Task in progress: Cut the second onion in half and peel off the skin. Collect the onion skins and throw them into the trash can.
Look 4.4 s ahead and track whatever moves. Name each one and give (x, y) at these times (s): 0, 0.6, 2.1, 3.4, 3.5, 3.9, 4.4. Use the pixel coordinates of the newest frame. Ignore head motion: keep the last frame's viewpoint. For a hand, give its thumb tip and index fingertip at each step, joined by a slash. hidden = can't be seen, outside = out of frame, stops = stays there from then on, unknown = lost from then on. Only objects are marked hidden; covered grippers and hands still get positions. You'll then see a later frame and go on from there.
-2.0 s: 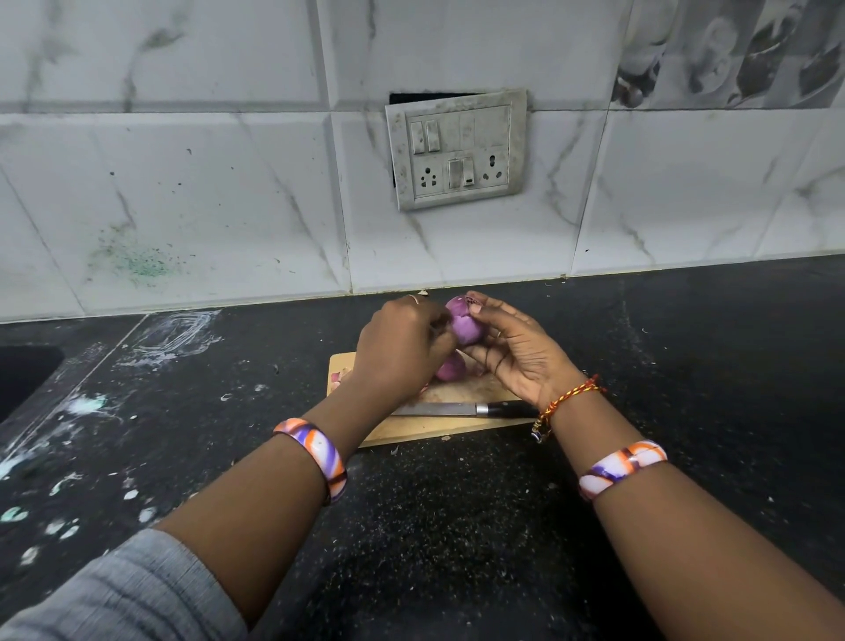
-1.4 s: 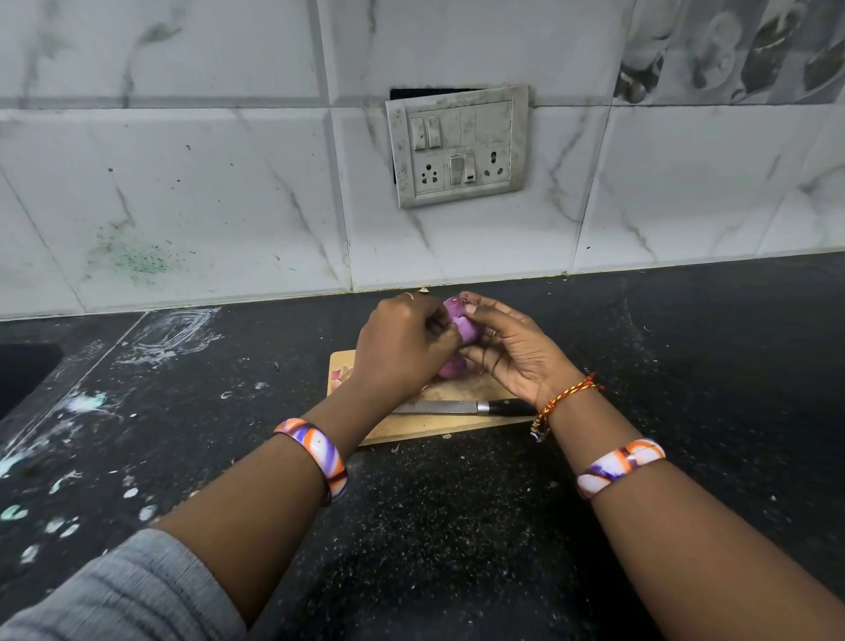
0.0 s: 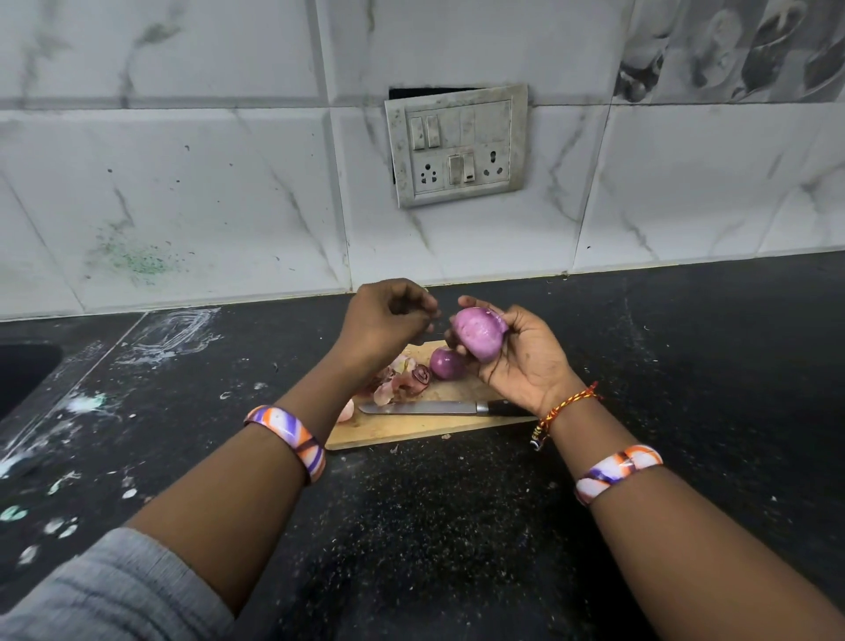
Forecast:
larger light purple onion: (479, 332) (489, 344) (463, 381) stops
bunch of onion skins: (399, 383) (399, 383) (407, 371) (399, 314) (394, 315) (379, 316) (363, 318)
left hand: (423, 317)/(435, 313) (446, 319)/(455, 313) (428, 381)/(410, 347) (396, 285)/(403, 277) (394, 294)/(408, 284) (406, 300)/(426, 291) (365, 295)/(368, 308)
right hand: (487, 320)/(457, 307) (496, 280)/(461, 315) (509, 347)/(499, 313) (386, 279)/(384, 281) (375, 290)/(374, 301) (387, 302)/(380, 278) (531, 352)/(524, 350)

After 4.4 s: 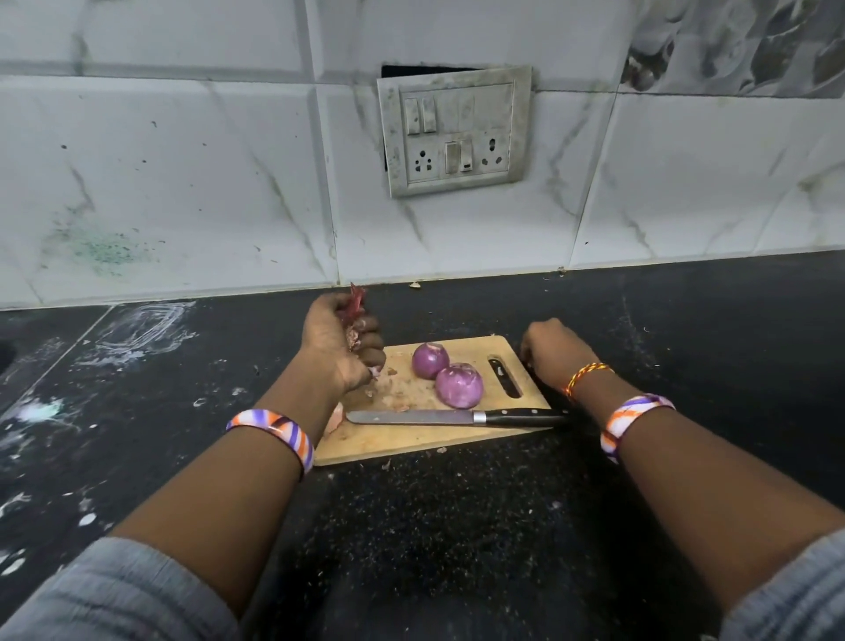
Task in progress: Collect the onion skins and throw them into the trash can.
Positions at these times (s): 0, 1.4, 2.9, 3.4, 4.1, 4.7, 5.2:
black-handled knife: (457, 418) (457, 418) (451, 381) (397, 441) (408, 406) (516, 387) (517, 384)
bunch of onion skins: (354, 324) (300, 380) (354, 453) (221, 373) (255, 392) (289, 343) (317, 349)
left hand: (356, 295)/(359, 310) (324, 359)/(319, 344) (368, 448)/(383, 435) (271, 372)/(269, 369) (198, 321)/(262, 359) (297, 329)/(332, 348) (326, 335)/(360, 356)
right hand: (530, 356)/(522, 352) (333, 349)/(330, 326) (479, 428)/(485, 403) (414, 482)/(397, 419) (437, 455)/(421, 388) (545, 421)/(527, 378) (531, 432)/(526, 377)

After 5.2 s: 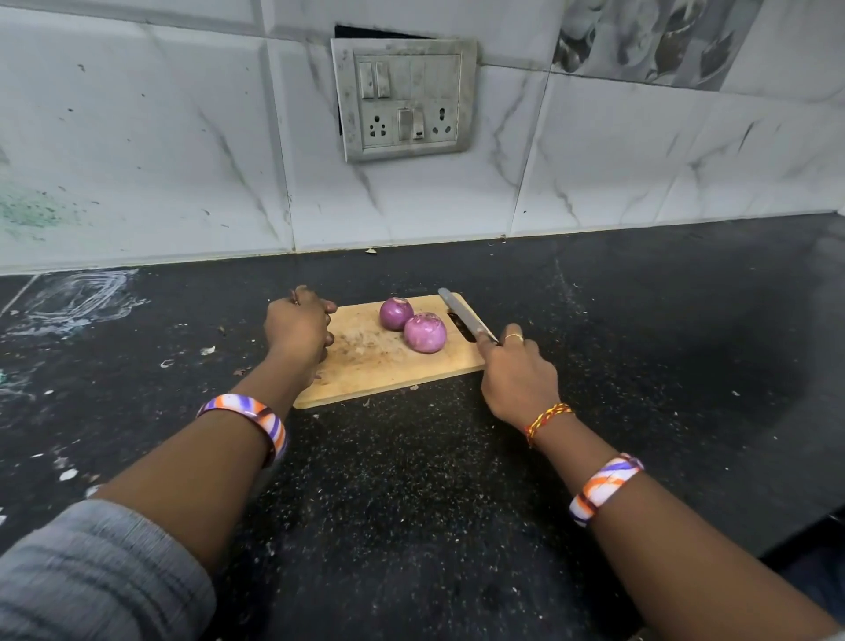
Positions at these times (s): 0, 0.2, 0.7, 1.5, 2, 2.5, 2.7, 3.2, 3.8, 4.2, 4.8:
larger light purple onion: (425, 333) (425, 333) (394, 342) (342, 358) (346, 349) stops
smaller dark purple onion: (396, 313) (396, 313) (389, 313) (358, 318) (337, 321) stops
black-handled knife: (477, 326) (472, 323) (471, 322) (471, 322) (473, 320) (425, 327) (423, 322) (413, 313) (433, 336) stops
bunch of onion skins: (297, 299) (281, 292) (240, 284) (239, 289) (273, 290) (277, 293) (257, 300) (209, 297) (172, 334) (185, 332) (200, 321)
left hand: (298, 290)/(334, 308) (280, 282)/(317, 300) (243, 272)/(279, 293) (245, 275)/(276, 299) (279, 278)/(306, 305) (283, 280)/(308, 312) (261, 285)/(289, 318) (207, 280)/(216, 308) (169, 328)/(158, 346) (180, 326)/(169, 340) (196, 320)/(191, 347)
right hand: (489, 366)/(483, 322) (476, 352)/(481, 313) (380, 318)/(384, 284) (306, 318)/(339, 289) (476, 344)/(487, 329) (434, 338)/(438, 324) (428, 344)/(434, 324) (421, 347)/(423, 315) (239, 342)/(221, 316) (234, 353)/(229, 354) (262, 398)/(255, 400)

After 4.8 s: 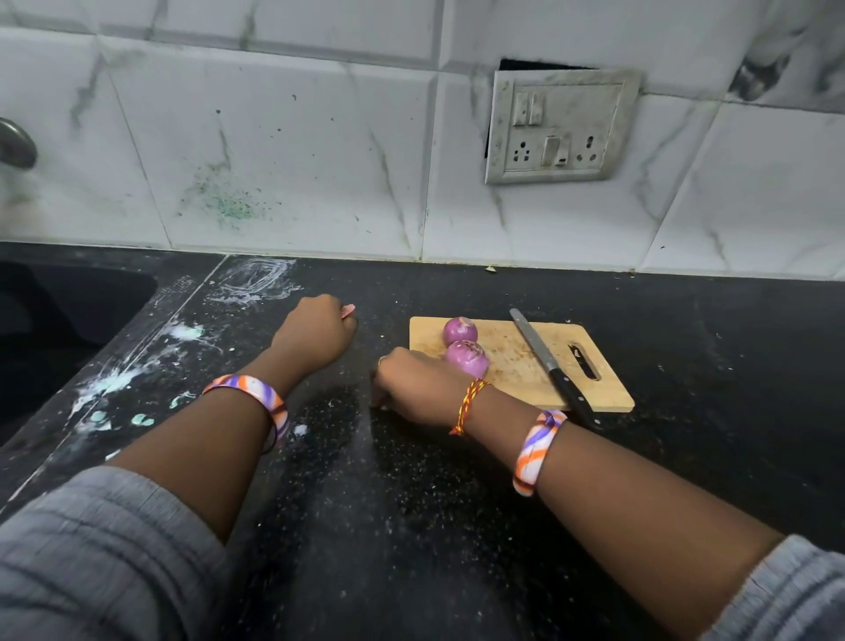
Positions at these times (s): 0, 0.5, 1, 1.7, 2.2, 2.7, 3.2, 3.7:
bunch of onion skins: (347, 312) (350, 343) (420, 356) (379, 369) (222, 488) outside outside outside
left hand: (346, 311)/(338, 333) (370, 302)/(378, 327) (437, 309)/(440, 333) (396, 321)/(400, 345) (266, 373)/(263, 461) unknown
right hand: (388, 390)/(380, 390) (398, 327)/(405, 311) (526, 345)/(515, 336) (444, 402)/(439, 391) (337, 475)/(356, 500) unknown

